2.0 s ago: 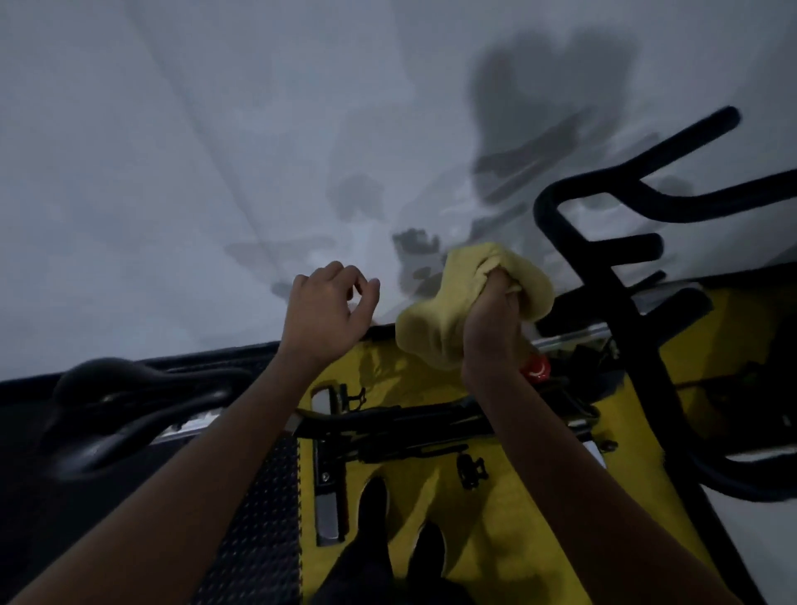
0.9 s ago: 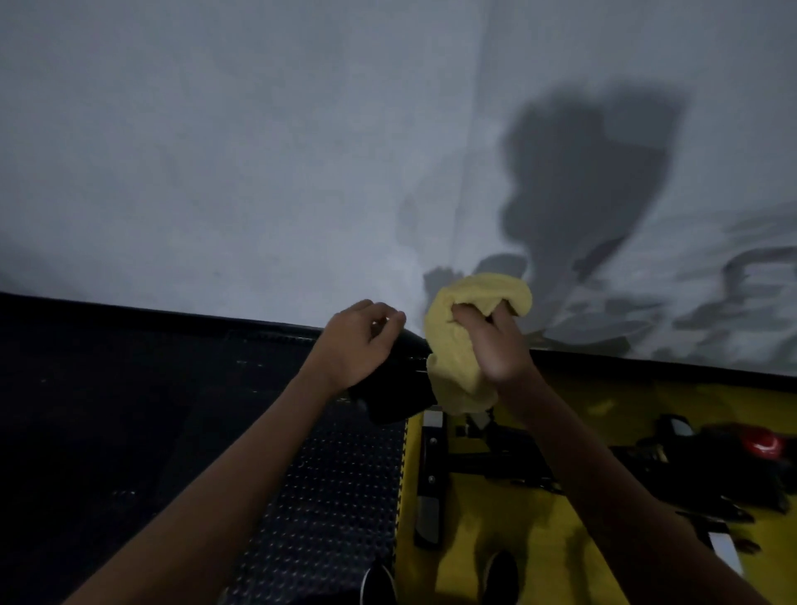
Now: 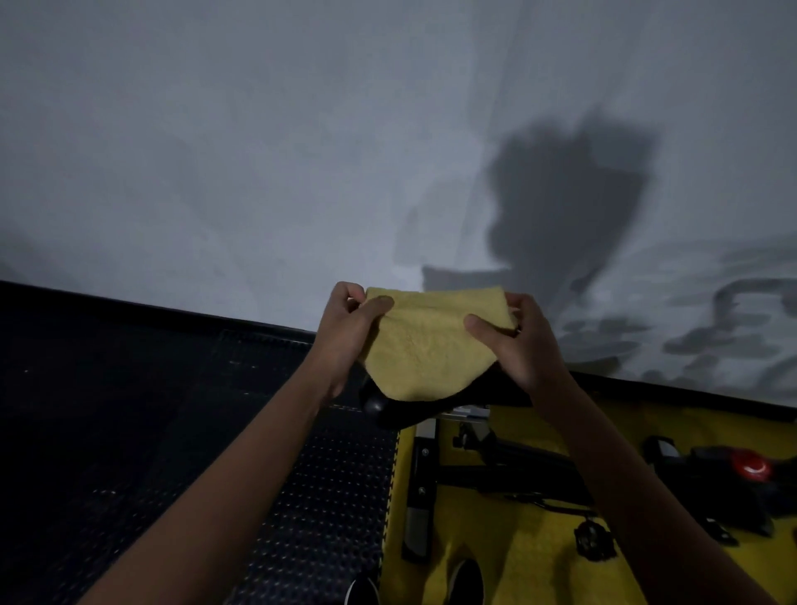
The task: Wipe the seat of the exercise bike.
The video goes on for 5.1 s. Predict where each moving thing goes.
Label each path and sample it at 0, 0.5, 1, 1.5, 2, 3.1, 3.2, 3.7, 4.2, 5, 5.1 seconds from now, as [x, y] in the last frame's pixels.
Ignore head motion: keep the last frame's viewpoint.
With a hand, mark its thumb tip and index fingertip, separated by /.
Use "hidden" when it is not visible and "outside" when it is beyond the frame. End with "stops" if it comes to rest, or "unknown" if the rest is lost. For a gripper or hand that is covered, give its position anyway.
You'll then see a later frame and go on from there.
yellow cleaning cloth: [432, 339] [451, 382] [436, 384] [424, 384] [423, 383] [399, 378] [403, 383] [437, 385] [460, 385] [437, 380] [419, 379]
left hand: [388, 296]/[367, 303] [383, 345]/[376, 341] [367, 351]/[380, 364] [362, 358]/[379, 377] [355, 368]/[372, 385] [343, 374]/[366, 389] [343, 376]/[366, 390] [348, 388]/[372, 395] [345, 392]/[371, 397] stops
right hand: [467, 317]/[489, 302] [502, 380]/[529, 347] [431, 375]/[441, 347] [413, 362]/[416, 332] [415, 362]/[419, 331] [385, 332]/[379, 317] [390, 339]/[383, 318] [425, 371]/[411, 332] [473, 382]/[443, 355] [439, 382]/[416, 338] [397, 357]/[383, 322]

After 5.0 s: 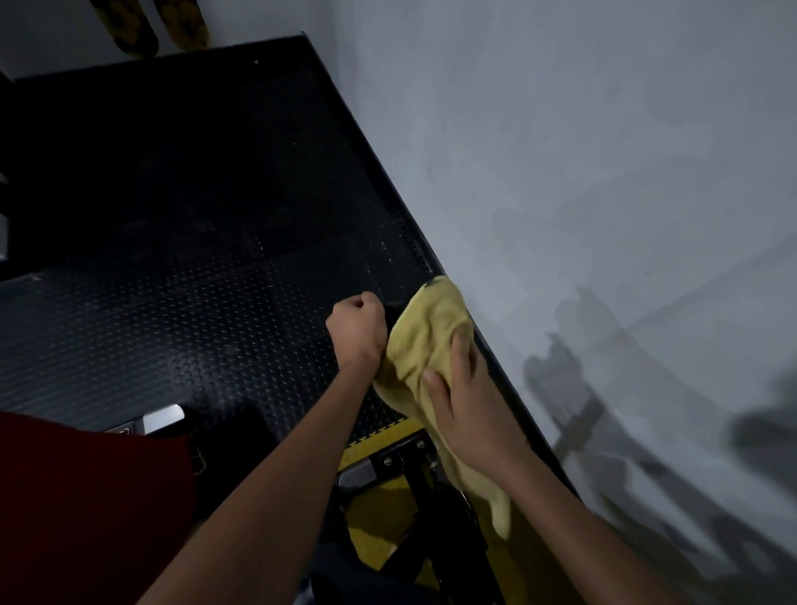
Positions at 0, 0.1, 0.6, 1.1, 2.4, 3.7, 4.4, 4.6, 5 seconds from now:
yellow cleaning cloth: [430, 368] [425, 355] [432, 379] [426, 351] [423, 329] [414, 326] [415, 325] [413, 342] [423, 360]
right hand: [426, 369]/[457, 320] [425, 316]/[453, 283] [426, 396]/[469, 345] [433, 342]/[470, 314] [430, 300]/[455, 285] [434, 280]/[448, 281] [427, 283]/[447, 274] [423, 322]/[457, 291] [409, 351]/[450, 310]

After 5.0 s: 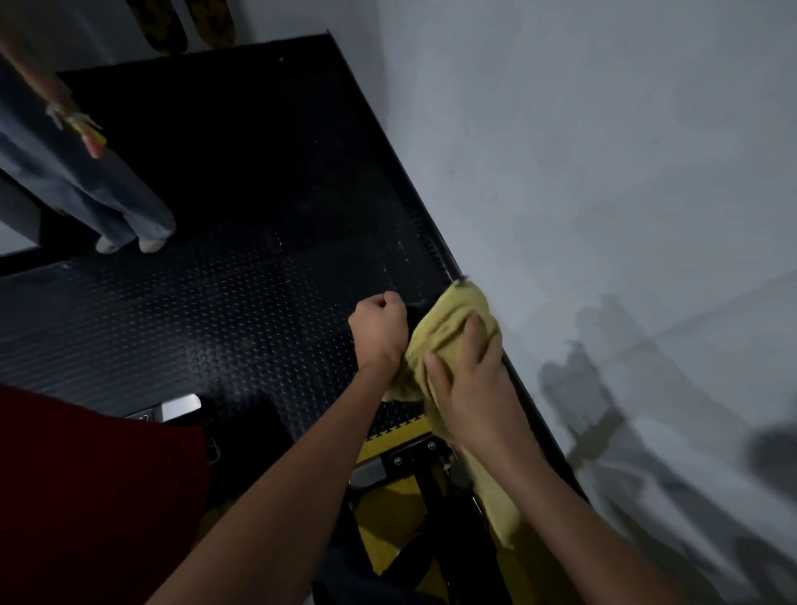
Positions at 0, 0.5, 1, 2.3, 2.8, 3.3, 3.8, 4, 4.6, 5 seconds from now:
yellow cleaning cloth: [445, 362] [452, 374] [436, 348] [435, 336] [444, 352] [457, 372] [454, 375] [452, 377] [450, 358] [436, 354]
left hand: [389, 299]/[397, 322] [390, 299]/[397, 320] [389, 301]/[398, 321] [392, 296]/[397, 321] [389, 299]/[399, 321] [372, 274]/[388, 286] [487, 324]/[478, 292] [479, 317]/[472, 287] [424, 305]/[427, 298] [477, 314]/[461, 280]
right hand: [431, 352]/[474, 312] [453, 389]/[487, 341] [452, 321]/[487, 297] [456, 293]/[476, 288] [438, 327]/[467, 292] [492, 343]/[488, 318] [519, 378]/[510, 346] [522, 381]/[517, 356] [497, 408]/[495, 392] [507, 413]/[505, 392]

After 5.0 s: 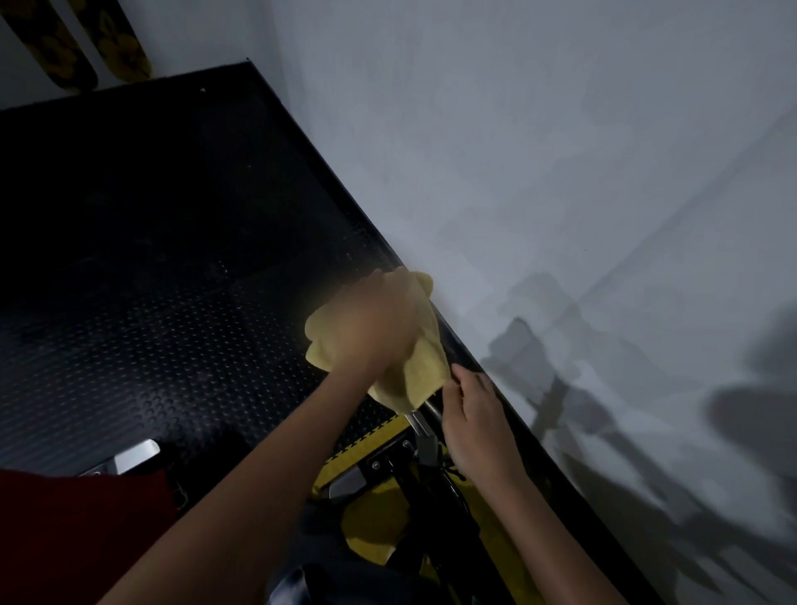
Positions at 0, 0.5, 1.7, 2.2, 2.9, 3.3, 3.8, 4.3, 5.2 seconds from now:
yellow cleaning cloth: [384, 339] [396, 325] [380, 335] [389, 328] [375, 335] [370, 329] [370, 342] [373, 351] [384, 316]
left hand: [414, 295]/[397, 269] [393, 306]/[368, 286] [408, 267]/[374, 300] [406, 283]/[367, 306] [389, 333]/[330, 349] [335, 320]/[343, 344] [362, 327]/[353, 355] [384, 339]/[352, 358] [414, 300]/[412, 277]
right hand: [450, 376]/[449, 361] [434, 363]/[430, 376] [430, 354]/[434, 338] [420, 352]/[427, 353] [435, 348]/[429, 364] [428, 341]/[427, 334] [431, 345]/[426, 339] [438, 345]/[432, 329] [447, 352]/[442, 369]

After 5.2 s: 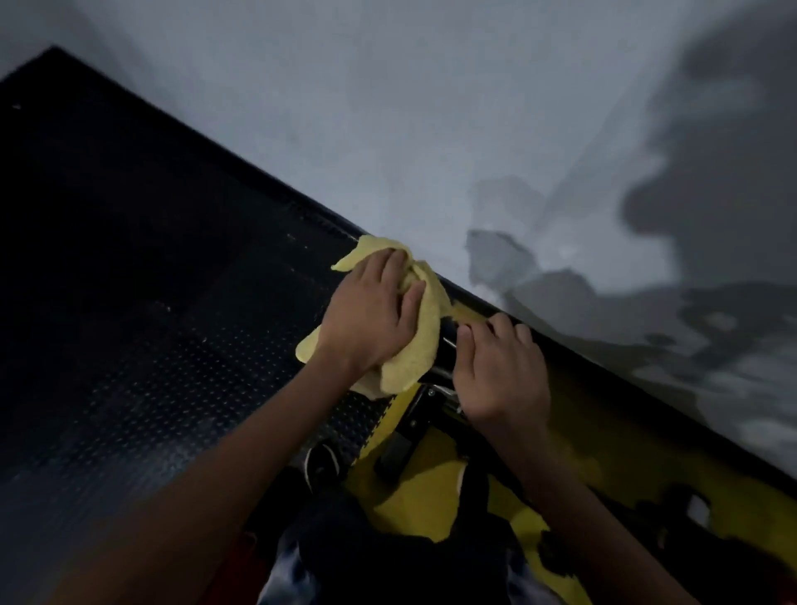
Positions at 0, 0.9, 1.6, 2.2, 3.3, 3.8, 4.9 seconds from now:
yellow cleaning cloth: [389, 314] [398, 318] [406, 323] [471, 385] [429, 334] [434, 331] [419, 324]
left hand: [415, 284]/[398, 256] [446, 290]/[445, 300] [438, 303]/[450, 308] [545, 396]/[526, 398] [453, 308]/[438, 316] [479, 327]/[462, 338] [472, 314]/[438, 315]
right hand: [476, 329]/[474, 345] [515, 351]/[521, 342] [454, 363]/[493, 388] [427, 369]/[465, 387] [431, 383]/[463, 401] stops

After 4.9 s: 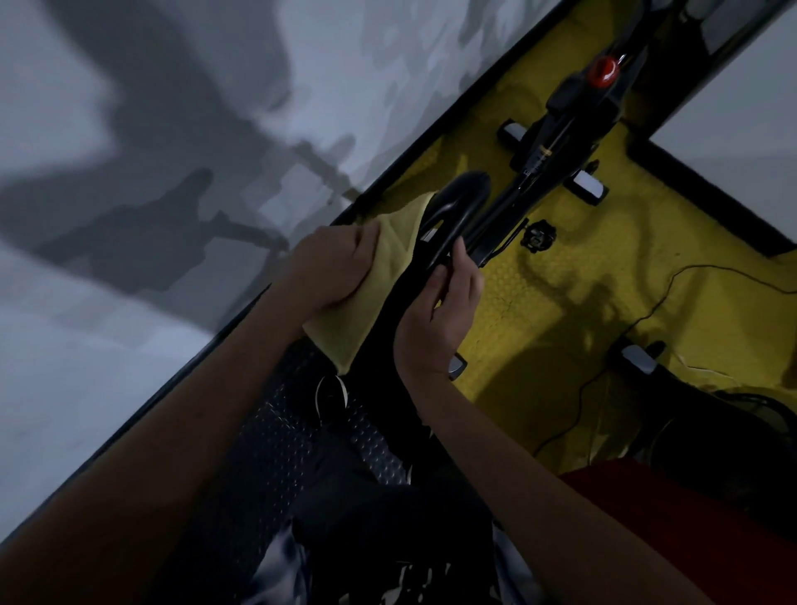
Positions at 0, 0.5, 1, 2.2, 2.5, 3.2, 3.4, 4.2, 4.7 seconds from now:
yellow cleaning cloth: [369, 281] [369, 280] [372, 275] [381, 271] [370, 279] [385, 273] [390, 276] [391, 270] [378, 279]
left hand: [373, 220]/[360, 260] [343, 256]/[333, 270] [347, 254]/[346, 265] [379, 228]/[367, 243] [345, 258]/[340, 260] [368, 261]/[362, 257] [371, 261]/[359, 252] [371, 272]/[364, 244] [326, 248]/[337, 235]
right hand: [444, 270]/[462, 242] [444, 270]/[463, 243] [446, 271]/[464, 243] [446, 272]/[463, 244] [444, 275]/[459, 246] [445, 275]/[452, 243] [446, 275]/[458, 243] [453, 272]/[469, 244] [384, 269]/[413, 229]

